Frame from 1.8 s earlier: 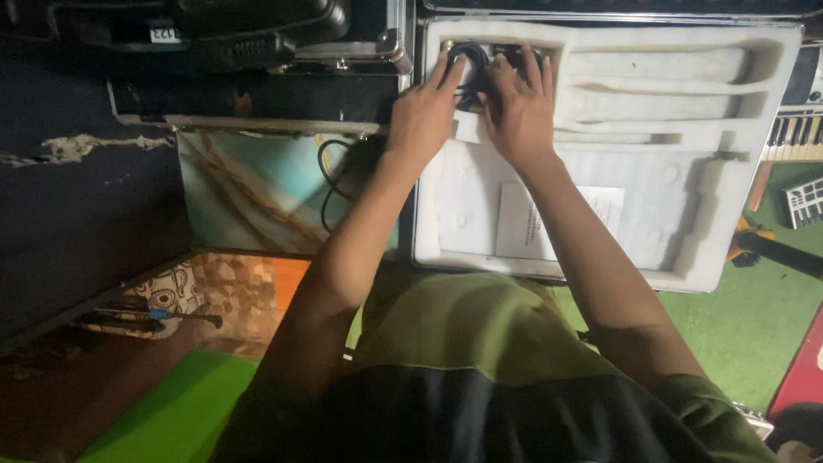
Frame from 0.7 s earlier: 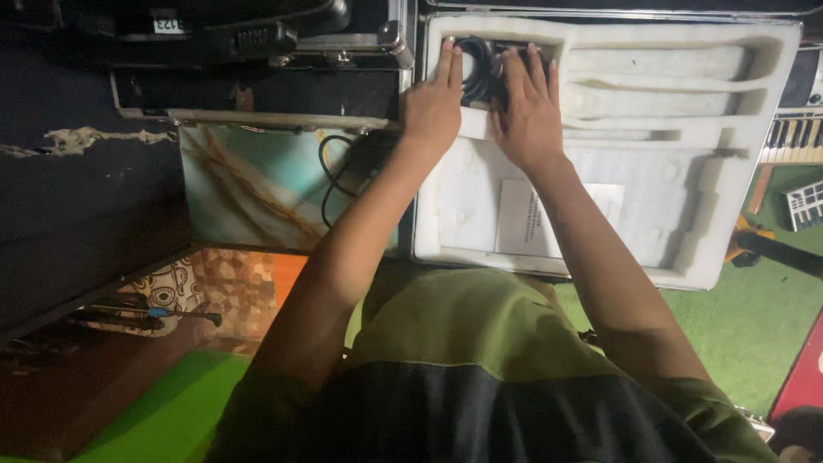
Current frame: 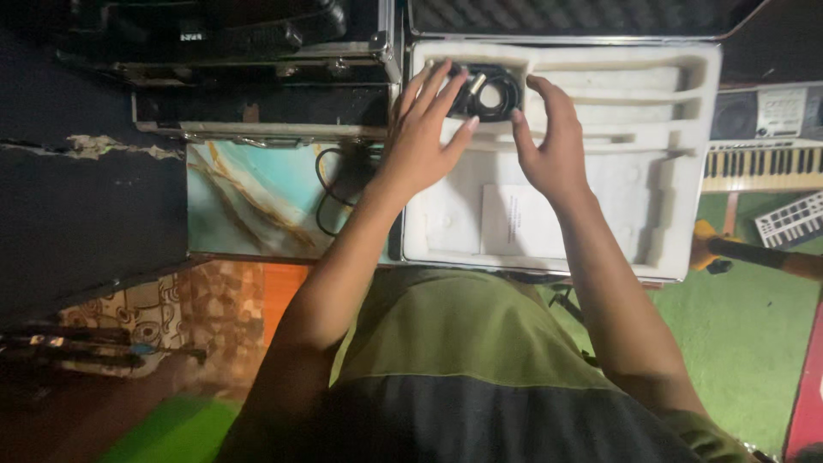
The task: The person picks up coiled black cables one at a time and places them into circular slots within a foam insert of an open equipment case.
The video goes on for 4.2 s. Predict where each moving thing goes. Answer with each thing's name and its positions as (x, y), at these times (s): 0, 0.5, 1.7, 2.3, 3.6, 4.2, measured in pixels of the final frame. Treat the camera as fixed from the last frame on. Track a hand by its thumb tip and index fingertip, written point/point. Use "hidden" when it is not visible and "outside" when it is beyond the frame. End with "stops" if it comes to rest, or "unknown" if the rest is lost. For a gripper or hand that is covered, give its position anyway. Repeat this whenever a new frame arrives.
black audio cable: (339, 183) (339, 183) (352, 159) (356, 153) (346, 151) (283, 152)
left hand: (471, 126)/(462, 75) (382, 278)/(364, 175) (276, 239)/(269, 214) (232, 208)/(225, 203) (116, 201)/(165, 187) outside
right hand: (516, 114)/(534, 77) (578, 230)/(592, 165) (296, 187)/(295, 159) (290, 169)/(292, 157) (166, 231)/(172, 215) (241, 222)/(215, 216)

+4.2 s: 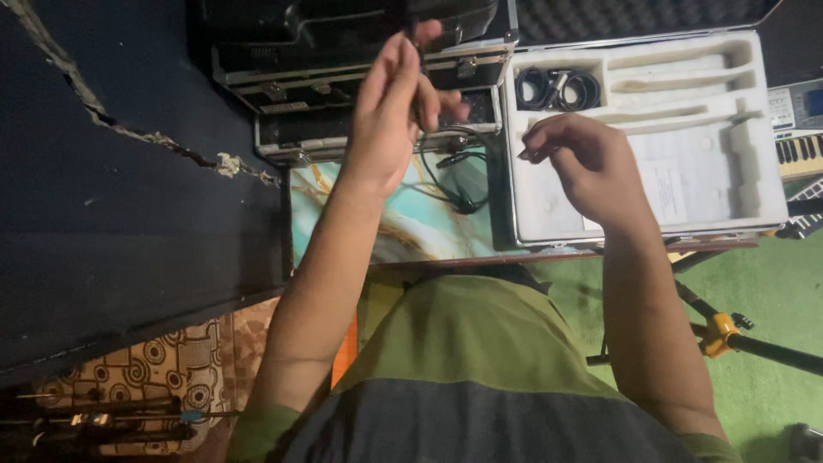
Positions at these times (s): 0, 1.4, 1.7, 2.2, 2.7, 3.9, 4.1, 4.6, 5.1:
black audio cable: (444, 152) (486, 94) (487, 90) (475, 130) (479, 133) (491, 102) (496, 94) (495, 96) (491, 117)
left hand: (403, 51)/(440, 32) (488, 89)/(491, 82) (485, 87)/(478, 63) (487, 150)/(487, 109) (473, 129)/(483, 81) (483, 94)/(494, 87) (478, 96)/(470, 99) (476, 96)/(493, 92) (487, 118)/(500, 108)
right hand: (552, 150)/(534, 144) (481, 137)/(499, 77) (489, 126)/(533, 24) (490, 127)/(486, 104) (481, 151)/(483, 128) (514, 106)/(513, 102) (519, 102)/(518, 92) (520, 102)/(515, 102) (501, 119)/(494, 113)

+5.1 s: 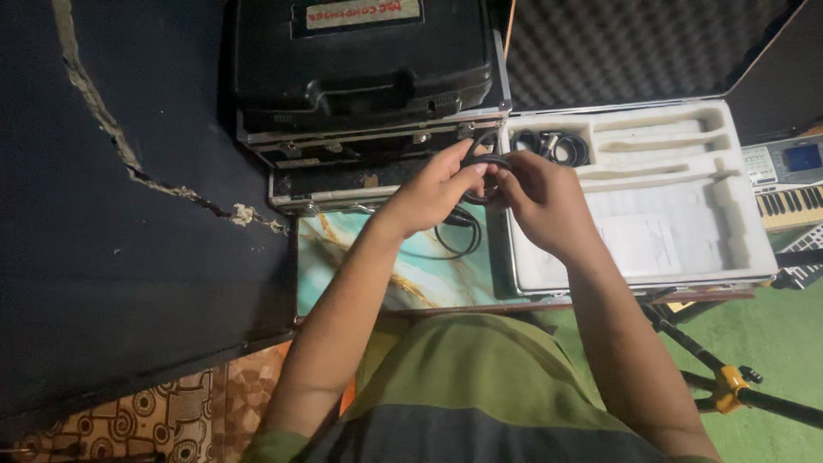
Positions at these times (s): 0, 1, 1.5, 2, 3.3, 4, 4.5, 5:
black audio cable: (486, 170) (496, 157) (490, 155) (485, 178) (499, 169) (508, 148) (498, 148) (507, 147)
left hand: (483, 170)/(494, 162) (487, 161)/(470, 199) (480, 161)/(479, 151) (488, 184)/(499, 172) (493, 174)/(491, 162) (486, 189)/(481, 226) (465, 170)/(505, 180) (458, 164)/(520, 177)
right hand: (495, 172)/(489, 167) (517, 164)/(516, 157) (508, 166)/(501, 166) (491, 189)/(504, 169) (513, 172)/(517, 161) (530, 150)/(533, 132) (519, 149)/(517, 138) (520, 146)/(513, 150)

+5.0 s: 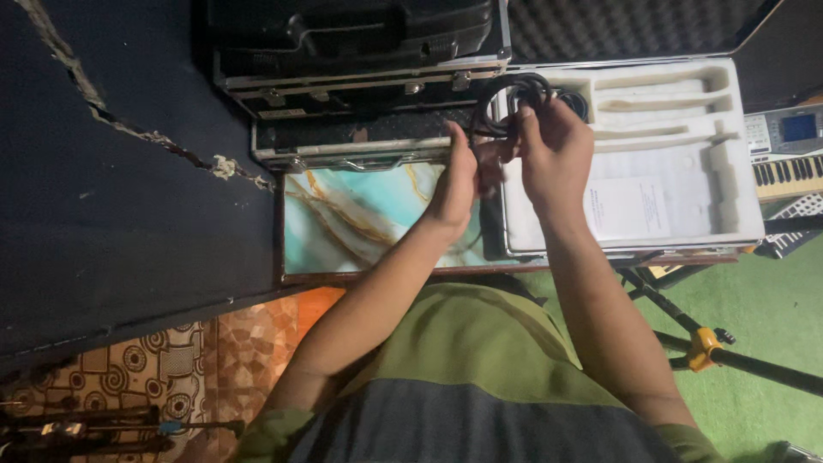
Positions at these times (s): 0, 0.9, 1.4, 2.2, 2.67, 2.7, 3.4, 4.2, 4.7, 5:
black audio cable: (509, 107) (511, 115) (489, 127) (497, 120) (482, 119) (482, 118) (480, 138) (491, 105) stops
left hand: (456, 125)/(521, 142) (487, 146)/(521, 168) (454, 112)/(460, 130) (464, 123)/(512, 135) (461, 124)/(462, 118) (461, 125)/(459, 117) (480, 123)/(470, 120) (462, 128)/(490, 146) (458, 118)/(501, 133) (453, 110)/(499, 122)
right hand: (524, 106)/(515, 111) (521, 107)/(523, 109) (504, 124)/(504, 124) (509, 122)/(503, 116) (478, 133)/(474, 141) (476, 134)/(472, 143) (483, 139)/(476, 105) (509, 104)/(517, 107) (500, 109)/(500, 98) (494, 113)/(491, 102)

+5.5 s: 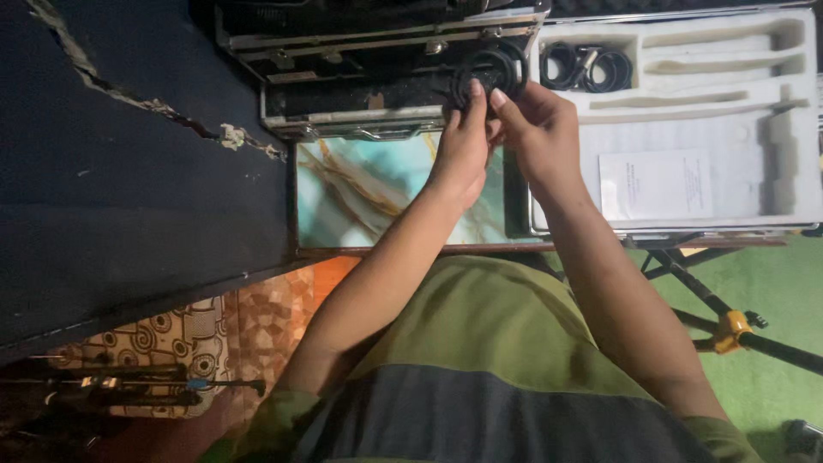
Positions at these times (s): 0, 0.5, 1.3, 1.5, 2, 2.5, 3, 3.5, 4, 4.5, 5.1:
black audio cable: (487, 77) (474, 90) (511, 127) (525, 130) (590, 128) (626, 130) (624, 118) (615, 132) (602, 124) stops
left hand: (471, 94)/(487, 95) (458, 101)/(458, 96) (491, 132)/(476, 116) (509, 132)/(493, 119) (576, 129)/(557, 106) (616, 125)/(609, 106) (617, 114)/(588, 102) (615, 131)/(610, 111) (599, 118)/(598, 113) (595, 121)/(584, 122) (599, 113)/(584, 124)
right hand: (497, 97)/(490, 93) (516, 111)/(490, 160) (555, 109)/(548, 87) (562, 116)/(550, 98) (627, 129)/(615, 96) (650, 130)/(640, 93) (649, 98)/(640, 76) (638, 110)/(617, 98) (616, 123)/(615, 104) (615, 122)/(616, 118) (618, 125)/(613, 124)

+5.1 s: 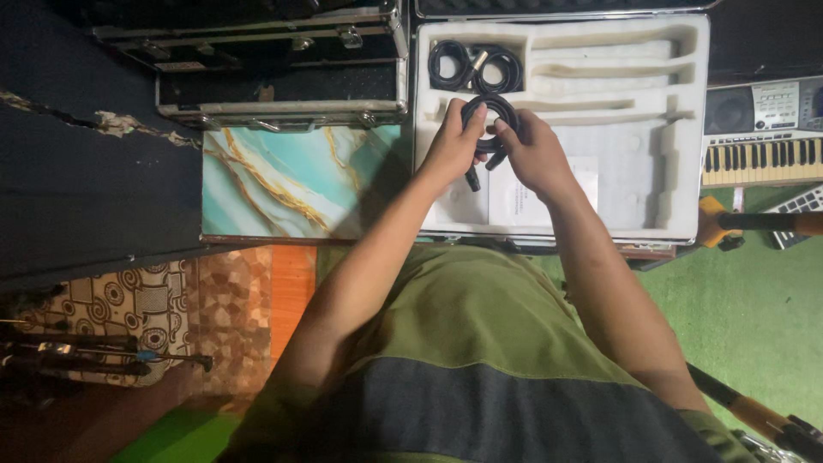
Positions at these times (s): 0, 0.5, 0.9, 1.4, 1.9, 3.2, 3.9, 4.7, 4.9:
black audio cable: (489, 125) (497, 117) (492, 117) (494, 122) (498, 75) (507, 59) (509, 56) (493, 70) (493, 72)
left hand: (483, 109)/(477, 120) (489, 97)/(481, 104) (480, 104)/(471, 85) (481, 112)/(472, 105) (474, 64)/(477, 75) (486, 64)/(479, 9) (504, 71)/(497, 28) (478, 60)/(476, 55) (477, 58)/(477, 57)
right hand: (498, 123)/(501, 121) (506, 112)/(515, 114) (499, 117)/(503, 116) (504, 121)/(507, 127) (506, 77)/(514, 84) (526, 102)/(524, 83) (517, 68)/(515, 46) (512, 81)/(514, 48) (511, 82)/(511, 48)

